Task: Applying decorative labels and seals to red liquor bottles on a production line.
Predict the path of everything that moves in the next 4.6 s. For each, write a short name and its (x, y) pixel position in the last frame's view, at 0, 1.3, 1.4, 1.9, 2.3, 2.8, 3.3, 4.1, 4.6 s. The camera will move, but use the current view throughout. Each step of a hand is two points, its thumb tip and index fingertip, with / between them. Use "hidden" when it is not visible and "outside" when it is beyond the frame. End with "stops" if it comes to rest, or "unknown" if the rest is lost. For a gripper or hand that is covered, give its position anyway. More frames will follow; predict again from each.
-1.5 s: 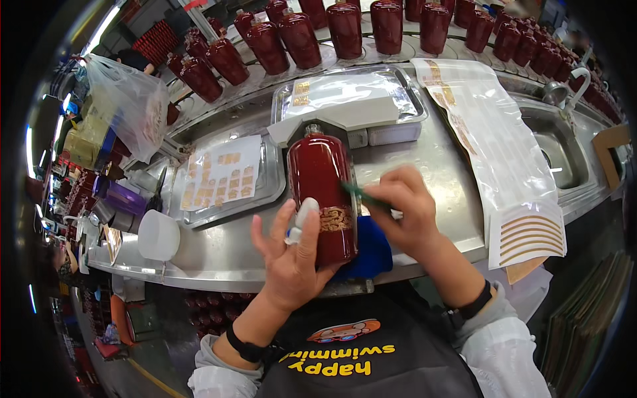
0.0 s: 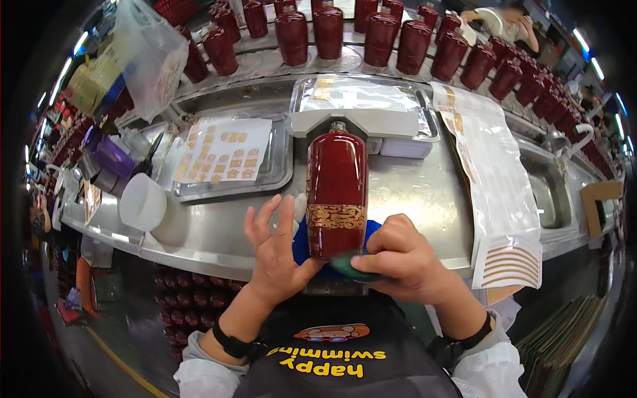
red liquor bottle with gold decoration: (336, 194) (343, 190) (342, 191) (343, 188) (341, 189) (341, 187) (331, 180) (325, 185) (320, 184)
green scraper: (352, 268) (337, 272) (356, 213) (342, 270) (349, 239) (342, 269) (367, 220) hidden hidden
left hand: (328, 253)/(291, 199) (341, 253)/(305, 193) (345, 258)/(305, 195) (342, 254)/(305, 197) (344, 255)/(306, 198) (347, 250)/(300, 194) (344, 251)/(321, 206) (307, 247)/(283, 196) (304, 242)/(283, 196)
right hand: (371, 263)/(362, 248) (356, 251)/(343, 232) (358, 251)/(348, 231) (354, 268)/(343, 247) (359, 259)/(349, 239) (357, 256)/(339, 233) (364, 212)/(371, 207) (507, 247)/(508, 228) (504, 239)/(506, 234)

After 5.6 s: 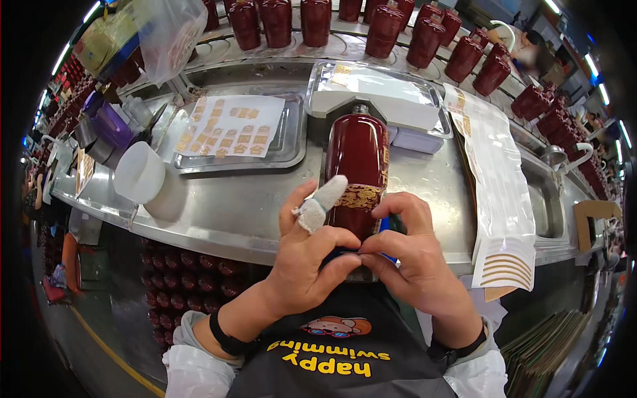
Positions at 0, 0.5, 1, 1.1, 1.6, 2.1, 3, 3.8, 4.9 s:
thin gold decal strip: (360, 253) (342, 236) (329, 235) (326, 234) (333, 234) (335, 235) (335, 235) (333, 235) (326, 237)
left hand: (353, 254)/(344, 233) (331, 235)/(326, 232) (329, 231)/(321, 229) (325, 229)/(318, 226) (338, 233)/(319, 213) (338, 232)/(318, 210) (337, 231)/(316, 209) (341, 232)/(315, 207) (332, 241)/(327, 233)
right hand: (370, 258)/(374, 249) (364, 249)/(370, 240) (367, 246)/(374, 238) (367, 244)/(374, 237) (373, 240)/(380, 234) (375, 239)/(382, 236) (370, 241)/(381, 238) (371, 242)/(382, 240) (363, 244)/(372, 242)

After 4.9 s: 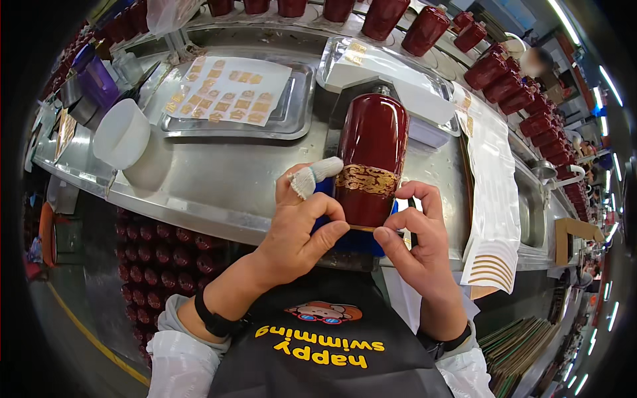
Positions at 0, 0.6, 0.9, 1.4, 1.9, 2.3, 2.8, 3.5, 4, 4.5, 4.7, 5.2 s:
red liquor bottle with gold decoration: (372, 158) (369, 158) (366, 158) (368, 154) (371, 156) (363, 158) (364, 156) (363, 158) (371, 154) (365, 159) (362, 157) (360, 163)
thin gold decal strip: (362, 228) (359, 224) (360, 225) (376, 219) (378, 217) (354, 225) (362, 225) (373, 228) (364, 218) (346, 220) (345, 217) (357, 230)
left hand: (345, 228)/(339, 219) (342, 217)/(327, 211) (342, 217)/(325, 204) (347, 240)/(354, 237) (343, 236)/(352, 234) (314, 240)/(321, 237) (326, 244)/(335, 243) (338, 250)/(349, 251) (342, 187)/(347, 186) (301, 225)/(313, 229) (302, 223)/(314, 227) (315, 244)/(331, 247)
right hand: (377, 234)/(387, 233) (381, 229)/(390, 228) (377, 230)/(386, 230) (388, 222)/(400, 223) (388, 219)/(400, 220) (372, 230)/(385, 228) (376, 232)/(384, 227) (385, 228)/(382, 232) (391, 219)/(389, 222) (371, 222)/(370, 215) (372, 218)/(370, 212) (387, 229)/(378, 230)

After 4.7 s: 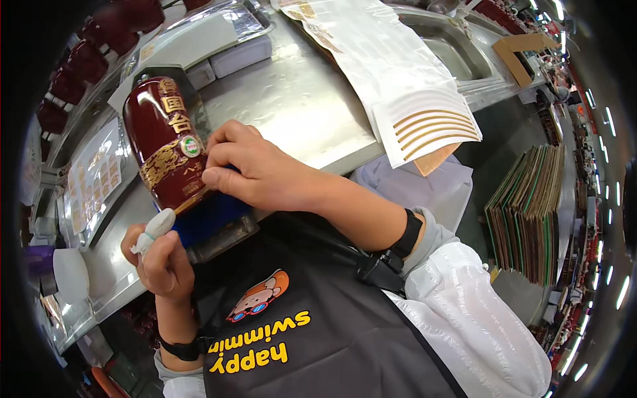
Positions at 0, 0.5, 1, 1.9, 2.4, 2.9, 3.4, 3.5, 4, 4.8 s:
green scraper: hidden hidden hidden (225, 168) (264, 151) hidden hidden hidden hidden hidden
thin gold decal strip: (190, 202) (205, 204) (217, 196) (190, 207) (212, 181) (219, 191) (220, 190) (207, 200) (217, 195) (226, 192)
left hand: (171, 235)/(170, 235) (195, 240)/(192, 239) (209, 236)/(212, 232) (78, 167)/(83, 159) (147, 214)/(140, 212) (202, 234)/(203, 232) (208, 208)/(199, 194) (203, 206)/(178, 192) (202, 235)/(203, 232) (210, 227)/(217, 229)
right hand: (207, 184)/(213, 175) (223, 182)/(228, 185) (231, 198)/(239, 186) (211, 203)/(174, 197) (237, 172)/(212, 144) (245, 189)/(232, 159) (236, 198)/(238, 185) (234, 198)/(239, 185) (237, 195)/(245, 188) unknown

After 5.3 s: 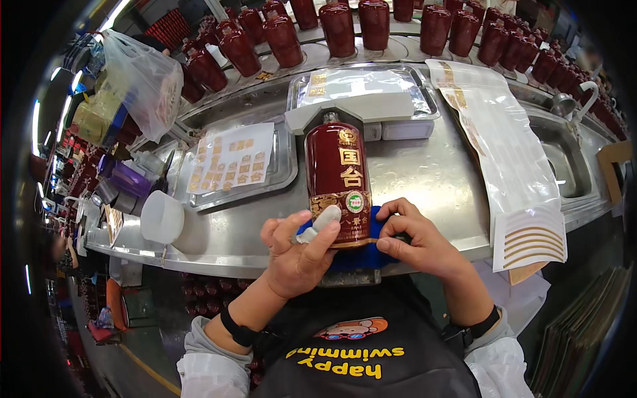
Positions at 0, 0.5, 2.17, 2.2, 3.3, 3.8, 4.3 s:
left hand: (328, 245)/(336, 228) (329, 258)/(340, 262) (340, 258)/(348, 259) (340, 258)/(350, 261) (342, 260)/(348, 259) (333, 260)/(344, 261) (328, 264)/(339, 265)

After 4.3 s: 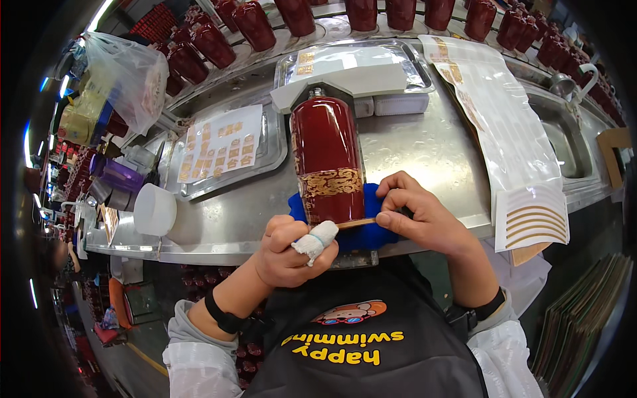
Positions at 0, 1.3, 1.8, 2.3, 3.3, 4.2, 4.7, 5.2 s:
thin gold decal strip: (356, 223) hidden (354, 223) (347, 226) (354, 221) (363, 222) (370, 218) (355, 223)
left hand: (321, 247)/(332, 247) (341, 233)/(357, 226) (328, 247)/(337, 250) (315, 240)/(321, 236) (324, 225)/(306, 192) (328, 249)/(337, 252) (351, 227)/(359, 211) (327, 245)/(330, 242)
right hand: (380, 223)/(387, 222) (373, 226)/(382, 221) (373, 225)/(379, 220) (379, 229)/(386, 223) (395, 216)/(403, 212) (382, 231)/(390, 225) (378, 226)/(385, 223) (382, 223)/(388, 223)

